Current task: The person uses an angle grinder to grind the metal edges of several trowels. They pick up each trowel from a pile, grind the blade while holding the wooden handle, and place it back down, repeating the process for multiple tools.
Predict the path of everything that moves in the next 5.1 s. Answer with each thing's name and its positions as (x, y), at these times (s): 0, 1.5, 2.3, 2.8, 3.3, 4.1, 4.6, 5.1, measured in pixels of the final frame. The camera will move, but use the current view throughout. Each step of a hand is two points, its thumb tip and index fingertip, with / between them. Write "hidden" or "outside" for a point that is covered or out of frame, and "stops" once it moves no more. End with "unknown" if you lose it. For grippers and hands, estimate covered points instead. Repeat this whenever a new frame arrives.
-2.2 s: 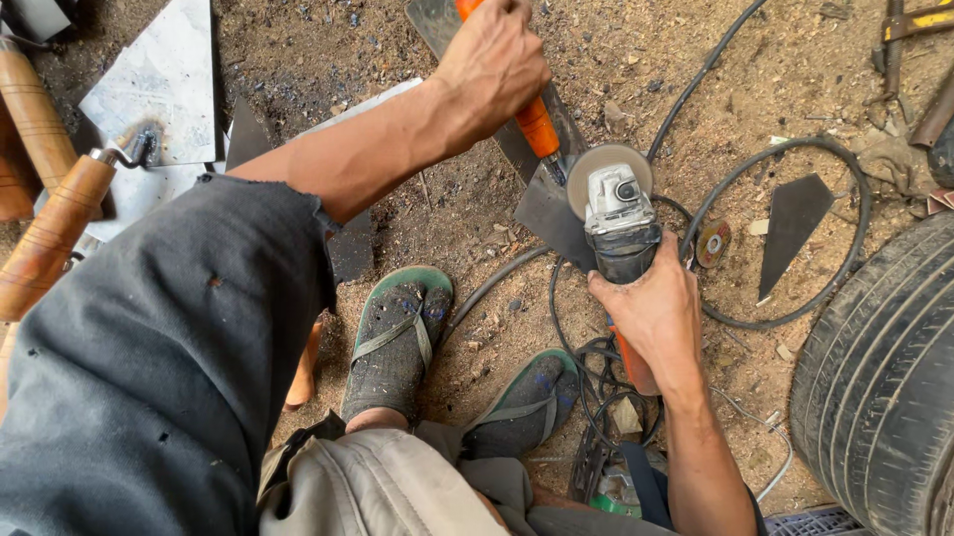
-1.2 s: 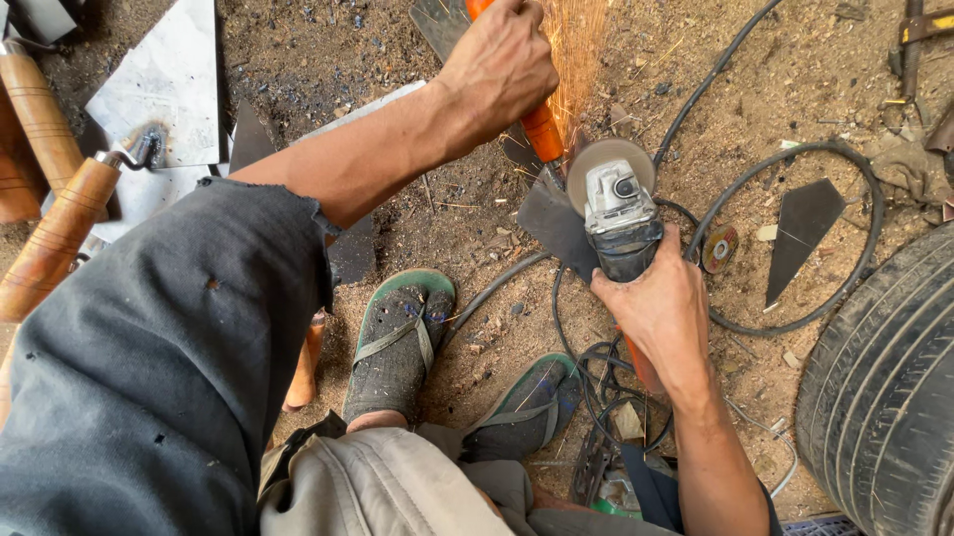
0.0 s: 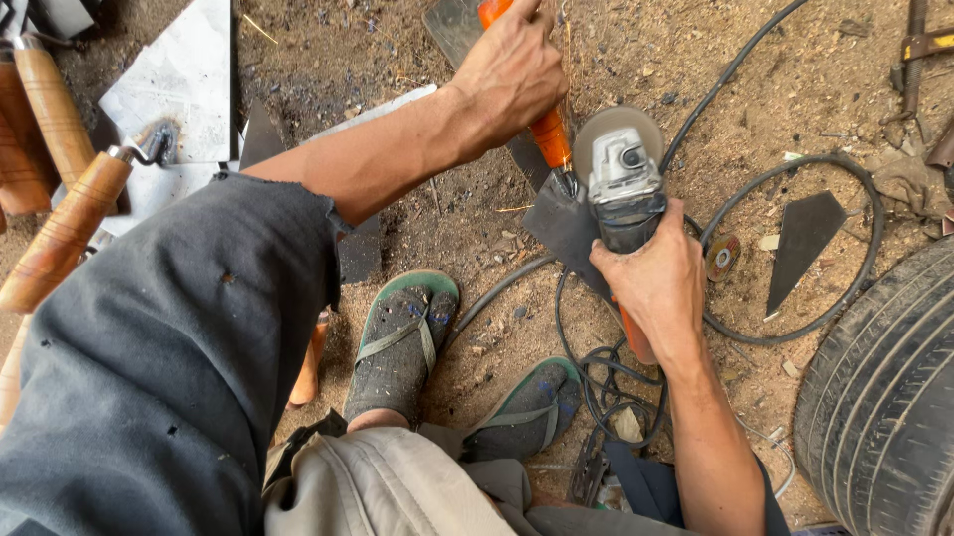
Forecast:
angle grinder: (628, 208) (634, 227) (641, 227) (639, 223) (667, 222) (632, 229) (649, 241) (680, 240)
trowel with red-orange handle: (563, 173) (561, 166) (564, 161) (571, 164) outside outside stops
trowel with light wooden handle: (137, 150) (137, 150) (137, 150) (137, 150) (137, 150) (137, 150) (135, 136) (552, 162)
left hand: (529, 90)/(507, 82) (520, 79)/(501, 80) (513, 85)/(500, 82) (515, 92)/(502, 88) (265, 84)/(212, 57) unknown
right hand: (597, 244)/(651, 208) (606, 260)/(659, 227) (608, 257)/(660, 232) (609, 253)/(658, 227) (618, 253)/(648, 215) (590, 258)/(608, 227) (611, 267)/(631, 253) (631, 266)/(667, 234)

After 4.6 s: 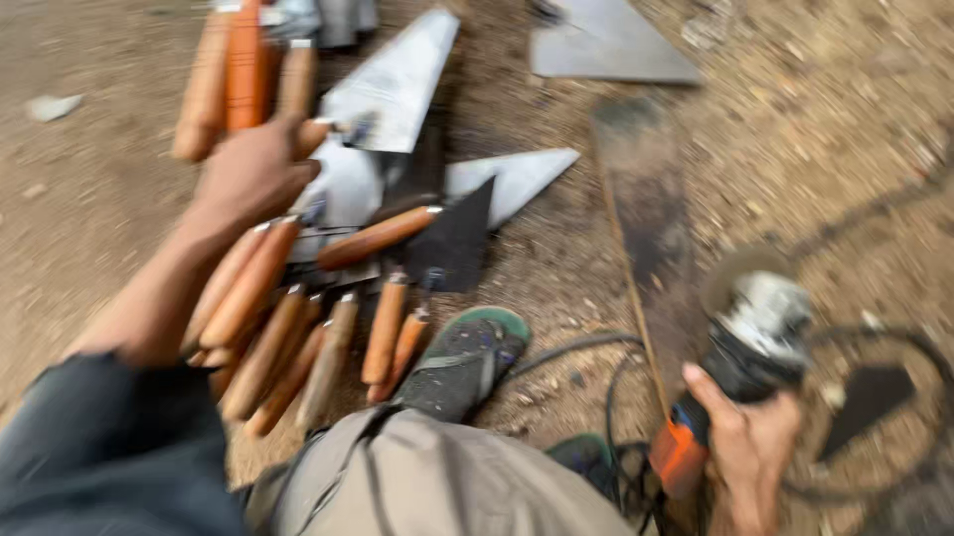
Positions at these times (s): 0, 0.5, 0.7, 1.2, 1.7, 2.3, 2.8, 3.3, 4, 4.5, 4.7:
angle grinder: (741, 362) (774, 371) (730, 363) (707, 360) (706, 362) (724, 339) (736, 332) (743, 325) (735, 335) (731, 339) (722, 347)
trowel with light wooden handle: (343, 130) (658, 262) (659, 282) (660, 285) (662, 284) (662, 284) (669, 289) (671, 288) (664, 282) stops
left hand: (319, 164)/(303, 133) (623, 350)/(626, 321) (645, 381)/(647, 354) (652, 389)/(659, 355) (655, 388)/(660, 357) (651, 389)/(654, 361) (649, 389)/(655, 356) (651, 388)/(656, 361) (651, 384)/(655, 358) stops
right hand: (697, 373)/(719, 366) (720, 378)/(761, 362) (691, 380)/(742, 371) (675, 377)/(733, 373) (677, 382)/(733, 376) (689, 363)/(746, 354) (705, 358)/(770, 341) (710, 349)/(766, 336) (700, 356)/(754, 346) (694, 367)/(746, 353) (691, 366)/(742, 354)

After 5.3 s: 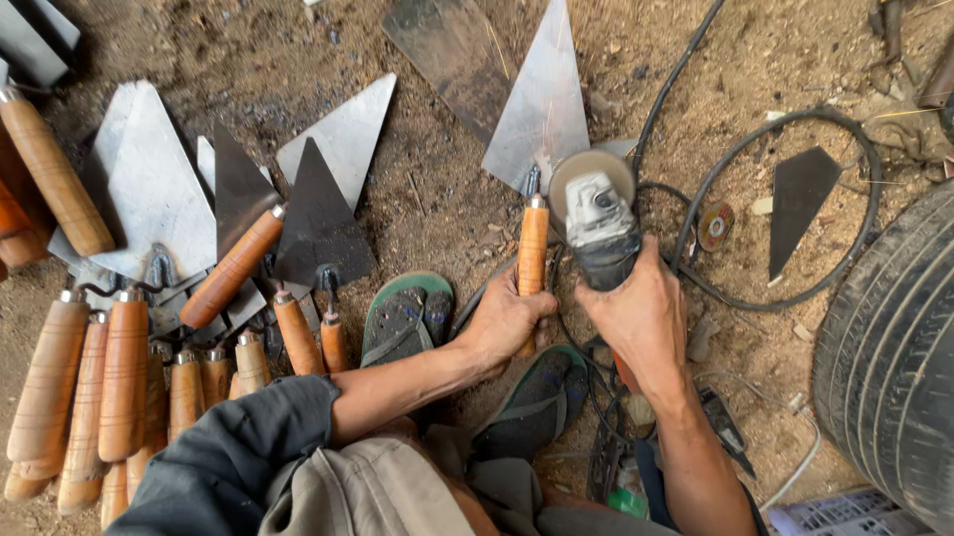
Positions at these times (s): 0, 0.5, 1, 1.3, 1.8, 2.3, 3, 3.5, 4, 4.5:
angle grinder: (602, 247) (643, 239) (614, 236) (614, 233) (610, 229) (604, 212) (602, 203) (601, 205) (601, 206) (606, 215)
trowel with light wooden handle: (535, 188) (533, 188) (542, 168) stops
left hand: (554, 306)/(548, 277) (458, 244)/(451, 229) (498, 79)/(465, 74) (502, 78)/(468, 75) (501, 75)/(472, 75) (500, 81)/(471, 77) (498, 81)/(468, 78) (496, 80)/(467, 71) (496, 79)/(466, 74) (491, 82)/(459, 80)
right hand: (584, 288)/(624, 251) (609, 276)/(652, 243) (591, 272)/(639, 234) (591, 273)/(638, 232) (589, 269)/(642, 225) (586, 255)/(635, 204) (579, 242)/(630, 198) (578, 245)/(628, 201) (579, 245)/(626, 204) (586, 252)/(635, 210)

